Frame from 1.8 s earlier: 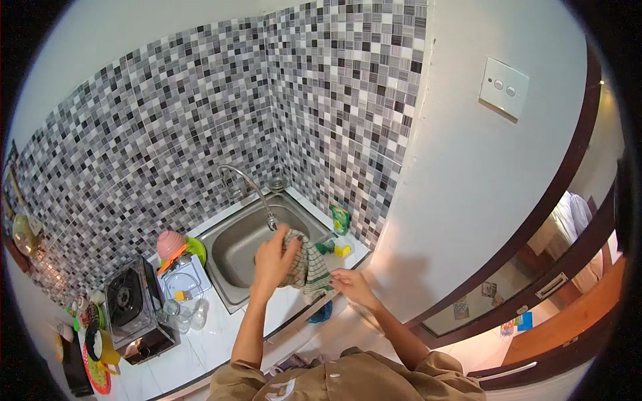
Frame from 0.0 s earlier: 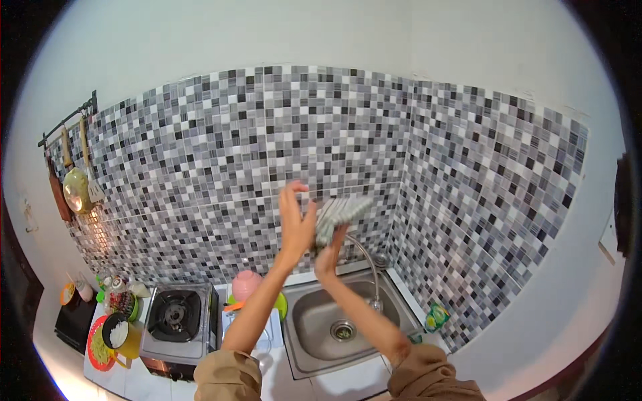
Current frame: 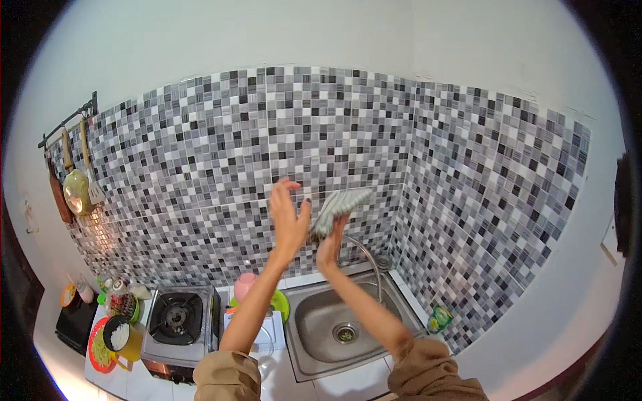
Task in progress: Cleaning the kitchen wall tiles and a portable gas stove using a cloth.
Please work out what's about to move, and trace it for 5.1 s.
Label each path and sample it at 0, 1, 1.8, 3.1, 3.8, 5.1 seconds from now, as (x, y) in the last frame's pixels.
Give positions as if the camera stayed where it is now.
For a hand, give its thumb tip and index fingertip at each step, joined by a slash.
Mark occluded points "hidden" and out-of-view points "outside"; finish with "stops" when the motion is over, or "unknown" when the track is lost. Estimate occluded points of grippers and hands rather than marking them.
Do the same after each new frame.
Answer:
green and white striped cloth: (338, 208) (382, 110) (393, 115) (378, 239) (343, 242) (343, 151)
left hand: (309, 208)/(300, 191) (256, 182)/(247, 165) (250, 186)/(245, 169) stops
right hand: (335, 224)/(346, 210) (358, 108)/(376, 98) (375, 110)/(392, 103) (381, 228)/(386, 237) (345, 251)/(335, 241) (330, 174)/(327, 156)

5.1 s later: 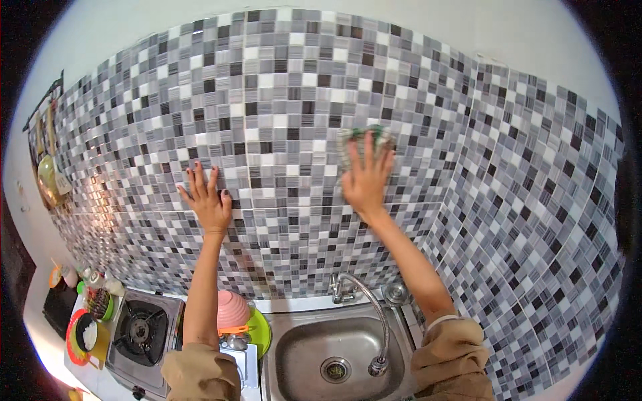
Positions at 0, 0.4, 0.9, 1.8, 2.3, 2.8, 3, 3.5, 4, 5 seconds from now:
green and white striped cloth: (366, 147) (301, 129) (285, 181) (295, 295) (324, 292) (295, 218) (336, 169) (363, 107) (259, 127) (284, 168)
left hand: (222, 190)/(215, 166) (225, 191)/(218, 167) (226, 192)/(218, 169) (220, 196)/(214, 171) (220, 197)/(213, 171) (221, 197)/(215, 173) (221, 197)/(216, 173) (222, 199)/(216, 174) (220, 205)/(213, 178) (155, 228)/(134, 181)
right hand: (343, 179)/(341, 153) (305, 151)/(288, 128) (268, 201)/(276, 176) (293, 285)/(313, 285) (320, 285)/(332, 289) (278, 228)/(288, 210) (299, 170)/(321, 153) (333, 102)/(358, 83) (256, 151)/(252, 121) (259, 161)/(285, 148)

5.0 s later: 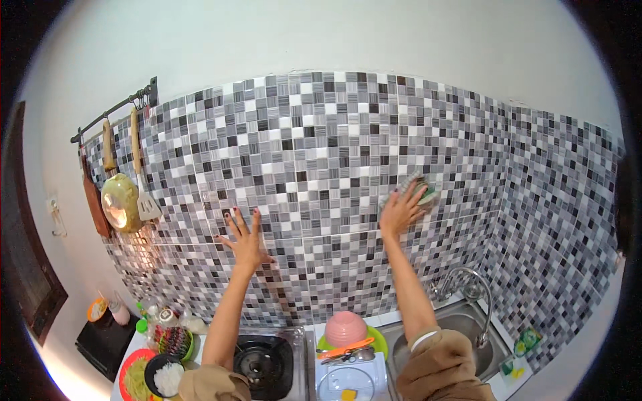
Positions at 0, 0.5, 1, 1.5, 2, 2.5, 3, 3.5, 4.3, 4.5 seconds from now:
green and white striped cloth: (413, 194) (369, 192) (266, 174) (352, 116) (390, 110) (292, 95) (291, 239) (352, 293) (380, 297) (354, 264)
right hand: (393, 191)/(412, 180) (349, 202)/(358, 181) (263, 193)/(259, 168) (325, 127)/(339, 106) (362, 106)/(378, 89) (282, 117)/(284, 91) (288, 251)/(285, 230) (354, 277)/(365, 288) (387, 283)/(391, 294) (355, 248)/(369, 260)

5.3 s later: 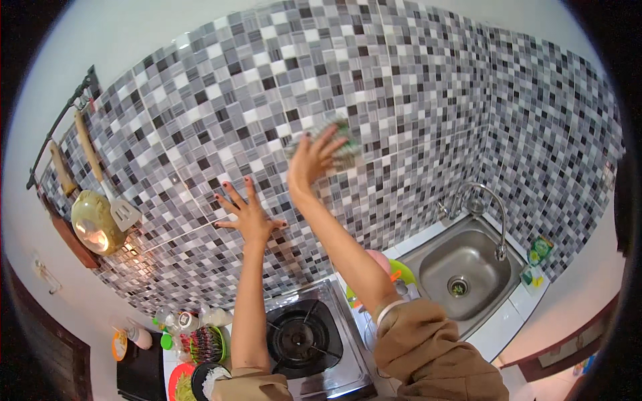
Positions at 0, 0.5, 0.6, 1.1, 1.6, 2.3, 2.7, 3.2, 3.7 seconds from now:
green and white striped cloth: (329, 146) (395, 141) (396, 133) (366, 43) (279, 32) (387, 217) (340, 200) (304, 150) (255, 121)
right hand: (307, 139)/(335, 134) (379, 132)/(399, 124) (374, 120)/(396, 113) (338, 47)/(356, 29) (265, 49)/(264, 23) (392, 202)/(400, 213) (333, 188)/(356, 194) (277, 163)/(294, 141) (238, 132)/(237, 105)

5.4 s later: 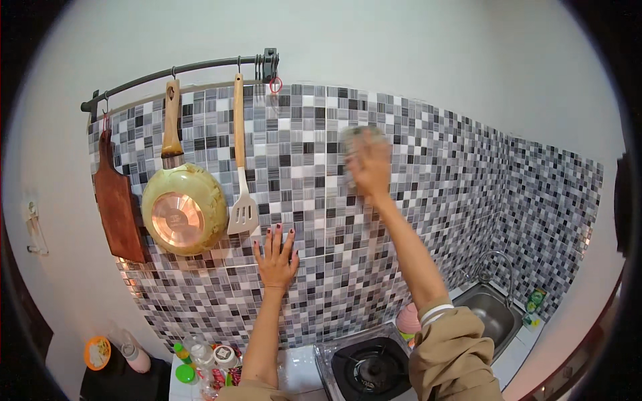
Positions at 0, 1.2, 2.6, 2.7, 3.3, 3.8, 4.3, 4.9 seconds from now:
green and white striped cloth: (365, 148) (340, 165) (365, 262) (377, 250) (379, 260) (347, 316) (332, 280) (357, 264)
left hand: (293, 252)/(291, 231) (287, 252)/(285, 235) (281, 253)/(280, 235) (281, 253)/(280, 235) (280, 254)/(279, 235) (281, 255)/(281, 236) stops
right hand: (351, 159)/(358, 135) (330, 182)/(328, 159) (360, 277)/(355, 265) (363, 268)/(363, 252) (376, 271)/(370, 258) (352, 317)/(338, 321) (337, 288)/(323, 284) (364, 272)/(351, 268)

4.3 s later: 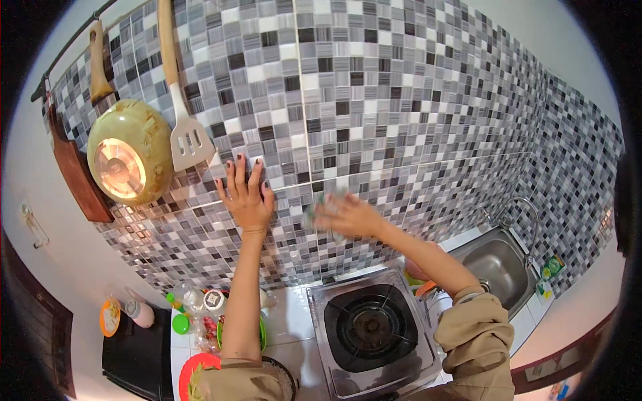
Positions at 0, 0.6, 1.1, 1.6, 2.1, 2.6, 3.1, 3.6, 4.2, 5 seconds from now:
green and white striped cloth: (328, 212) (360, 192) (367, 244) (406, 70) (416, 31) outside (385, 86) (402, 186) (411, 194) (381, 246)
right hand: (335, 220)/(315, 217) (369, 201)/(352, 196) (378, 244)/(358, 250) (385, 77)/(396, 48) (396, 24)/(411, 6) (290, 7)/outside (364, 98)/(375, 71) (380, 188)/(401, 174) (401, 188)/(422, 183) (389, 239)/(387, 249)

